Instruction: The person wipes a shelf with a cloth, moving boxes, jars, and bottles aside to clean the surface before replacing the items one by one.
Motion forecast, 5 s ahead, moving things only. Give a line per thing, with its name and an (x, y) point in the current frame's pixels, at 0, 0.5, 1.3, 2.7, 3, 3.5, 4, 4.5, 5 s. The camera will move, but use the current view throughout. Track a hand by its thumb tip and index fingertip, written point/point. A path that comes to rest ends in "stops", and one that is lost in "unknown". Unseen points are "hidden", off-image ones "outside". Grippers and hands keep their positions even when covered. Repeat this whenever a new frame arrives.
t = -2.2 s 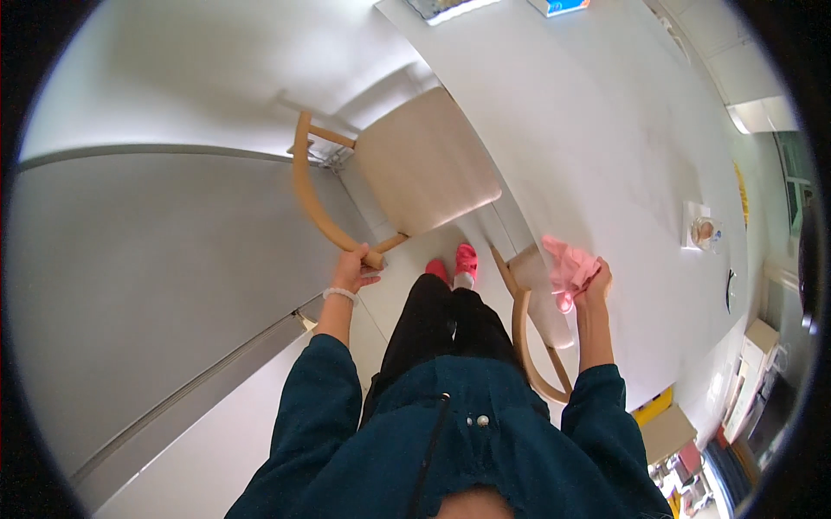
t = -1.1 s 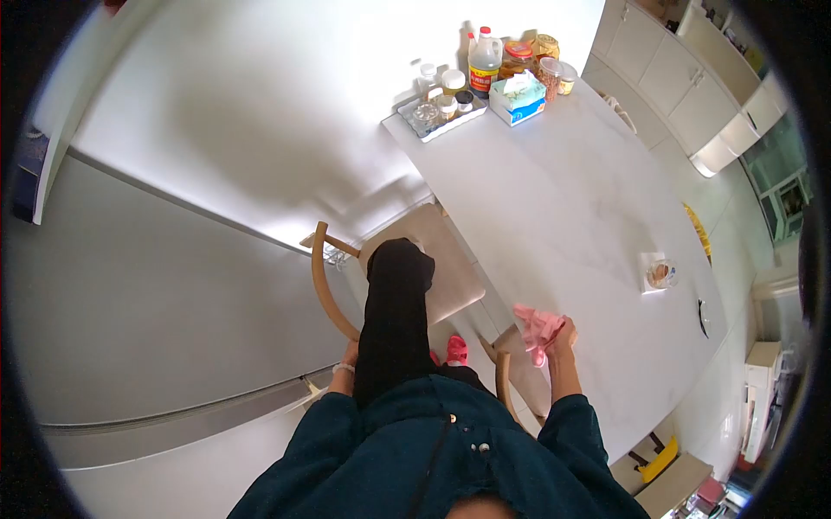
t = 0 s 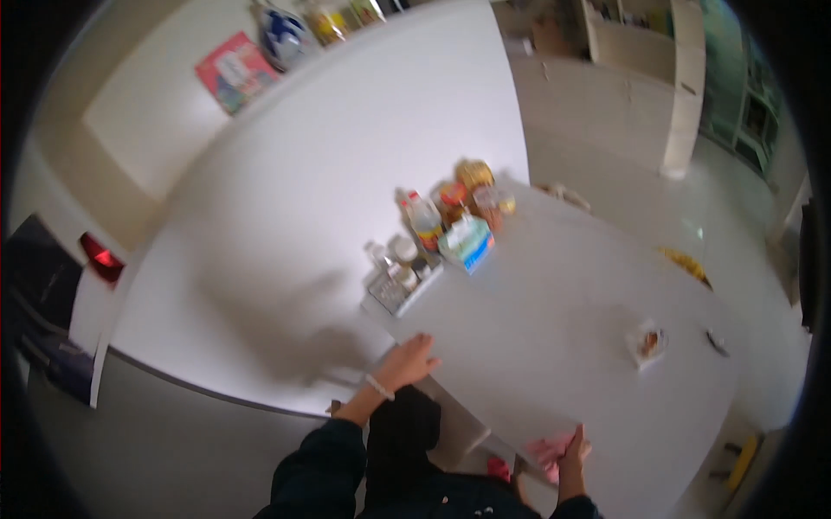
pink cloth: (549, 454) (554, 469) (549, 478) (521, 361) (499, 215) (400, 127) (227, 119) (149, 178) (181, 212)
left hand: (436, 359)/(426, 343) (487, 354)/(481, 328) (482, 361)/(480, 338) (472, 333)/(466, 317) (456, 311)/(451, 295) (378, 280)/(393, 261) (260, 309)/(279, 300) (231, 320)/(258, 300) (250, 332)/(272, 315)
right hand: (583, 425)/(569, 431) (589, 445)/(576, 458) (585, 456)/(571, 471) (559, 345)/(533, 352) (546, 186)/(505, 214) (449, 76)/(418, 89) (251, 58)/(246, 100) (131, 206)/(143, 197) (162, 258)/(164, 242)

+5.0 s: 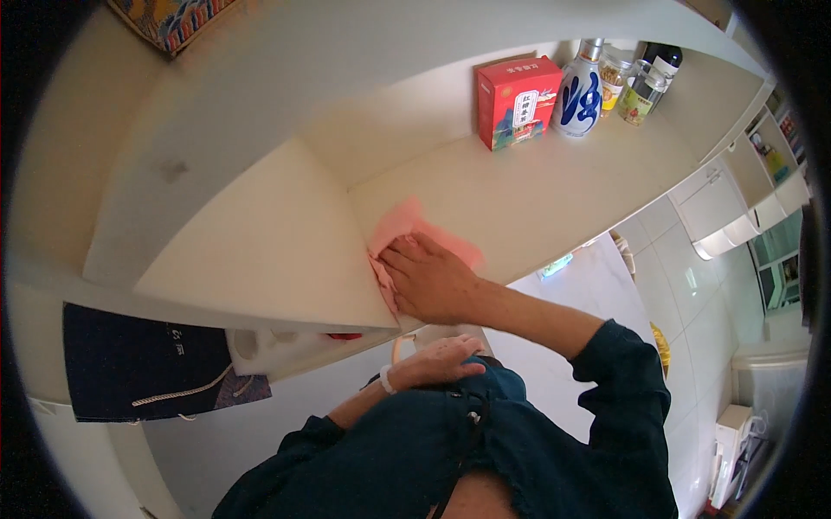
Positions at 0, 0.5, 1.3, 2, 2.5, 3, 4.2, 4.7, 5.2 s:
pink cloth: (415, 237) (393, 190) (476, 166) (557, 164) (531, 207) (517, 224) (570, 182) (586, 113) (570, 132)
red tea box: (518, 103) (518, 103) (518, 103) (518, 103) (518, 103) (518, 103) (507, 97) (522, 124) (518, 144)
left hand: (484, 370)/(484, 348) (483, 364)/(483, 346) (475, 371)/(474, 353) (478, 372)/(479, 353) (478, 383)/(478, 369) (486, 413)/(507, 389) (508, 118)/(473, 103) (515, 152)/(497, 131) (507, 163)/(494, 141)
right hand: (396, 292)/(385, 261) (366, 226)/(361, 201) (444, 183)/(456, 155) (526, 179)/(535, 151) (490, 234)/(503, 205) (491, 244)/(501, 223) (575, 189)/(572, 179) (597, 115)/(593, 106) (580, 147)/(565, 114)

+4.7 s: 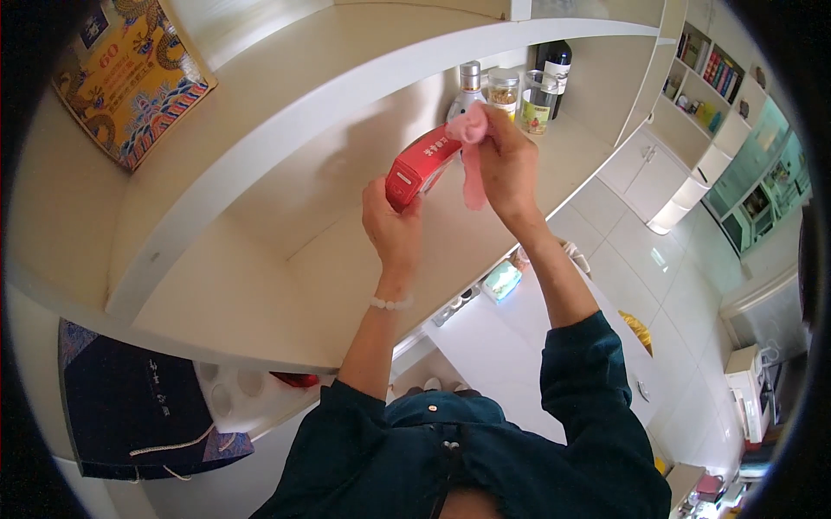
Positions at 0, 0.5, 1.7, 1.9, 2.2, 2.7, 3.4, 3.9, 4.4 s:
pink cloth: (470, 140) (456, 162) (450, 281) (449, 300) (500, 204) (403, 236) (300, 273) (339, 324) (434, 196)
red tea box: (422, 166) (416, 186) (434, 218) (415, 221) (412, 256) (426, 320) (429, 355) (443, 352) (422, 345)
left hand: (419, 194)/(398, 179) (408, 205)/(390, 189) (377, 214)/(412, 200) (362, 223)/(392, 207) (380, 284)/(369, 255) (402, 354)/(380, 313) (410, 390)/(380, 336) (412, 382)/(385, 329) (396, 382)/(370, 331)
right hand: (480, 139)/(474, 132) (469, 173)/(446, 148) (471, 201)/(444, 196) (468, 239)/(438, 230) (490, 229)/(477, 210) (426, 179)/(431, 164) (314, 275)/(309, 258) (336, 340)/(341, 340) (441, 208)/(435, 202)

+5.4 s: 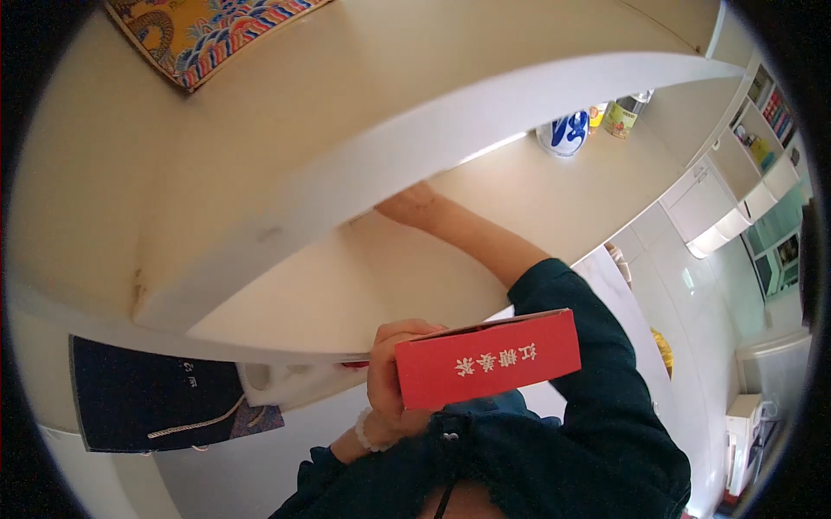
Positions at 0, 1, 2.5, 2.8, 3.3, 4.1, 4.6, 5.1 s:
pink cloth: hidden (326, 221) (355, 236) (355, 225) (422, 183) (551, 170) (539, 201) (538, 199)
red tea box: (488, 359) (469, 361) (504, 383) (507, 369) (513, 344) (456, 248) (446, 176) (415, 176)
left hand: (449, 385)/(423, 337) (442, 401)/(412, 336) (482, 405)/(451, 343) (492, 389)/(454, 333) (490, 353)/(458, 317) (427, 282)/(406, 249) (432, 185)/(419, 179) (402, 182)/(385, 178)
right hand: (366, 173)/(356, 167) (304, 164)/(306, 186) (355, 236)/(351, 230) (370, 252)/(352, 234) (442, 207)/(420, 192) (543, 200)/(550, 172) (548, 226)/(541, 198) (558, 217)/(546, 198)

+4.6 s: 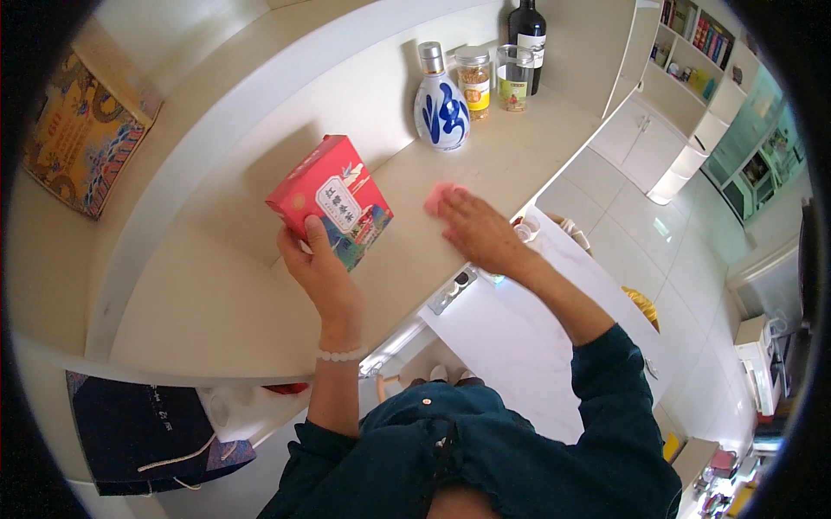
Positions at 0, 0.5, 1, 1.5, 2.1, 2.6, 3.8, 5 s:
pink cloth: (443, 199) (444, 196) (506, 142) (511, 141) (508, 141) (509, 144) (476, 118) (407, 156)
red tea box: (331, 204) (315, 204) (313, 193) (313, 189) (310, 182) stops
blue and white porcelain bottle: (441, 109) (441, 109) (441, 109) (441, 109) (443, 98) (447, 108) (411, 198) (415, 204)
left hand: (308, 219)/(304, 214) (292, 220)/(284, 218) (303, 211)/(286, 207) (304, 218)/(273, 216) (474, 124)/(413, 110) (452, 71)/(434, 73) (416, 159)/(392, 159) (407, 158)/(394, 151)
right hand: (459, 221)/(444, 195) (470, 209)/(453, 193) (514, 164)/(508, 144) (514, 165)/(508, 145) (520, 161)/(508, 146) (520, 163)/(509, 147) (504, 107)/(493, 106) (411, 117)/(387, 140)

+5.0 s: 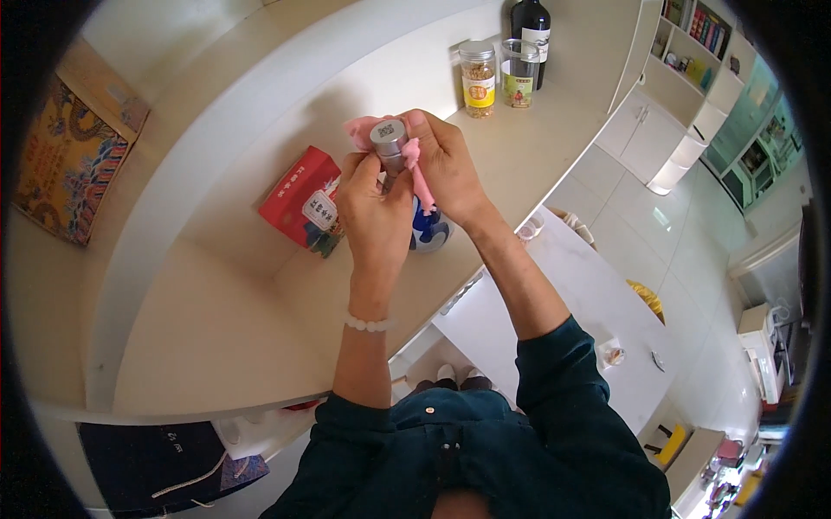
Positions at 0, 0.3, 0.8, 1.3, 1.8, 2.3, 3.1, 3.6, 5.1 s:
pink cloth: (410, 161) (451, 196) (436, 198) (431, 208) (448, 192) (445, 216) (420, 179) (422, 217) (402, 157)
blue and white porcelain bottle: (421, 211) (421, 204) (410, 202) (408, 203) (406, 204) (401, 207) (400, 210) (388, 210) (358, 219)
left hand: (410, 163)/(397, 156) (420, 166)/(398, 163) (413, 167)/(404, 163) (405, 175)/(391, 150) (402, 135)/(363, 148) (389, 145)/(367, 148) (382, 157)/(380, 131) (379, 160)/(369, 138) (333, 167)/(298, 152)
right hand: (413, 119)/(388, 144) (449, 178)/(441, 168) (438, 149)/(411, 178) (435, 152)/(417, 159) (451, 162)/(435, 164) (426, 160)/(410, 185) (360, 137)/(352, 182) (437, 163)/(405, 183) (394, 190)/(392, 163)

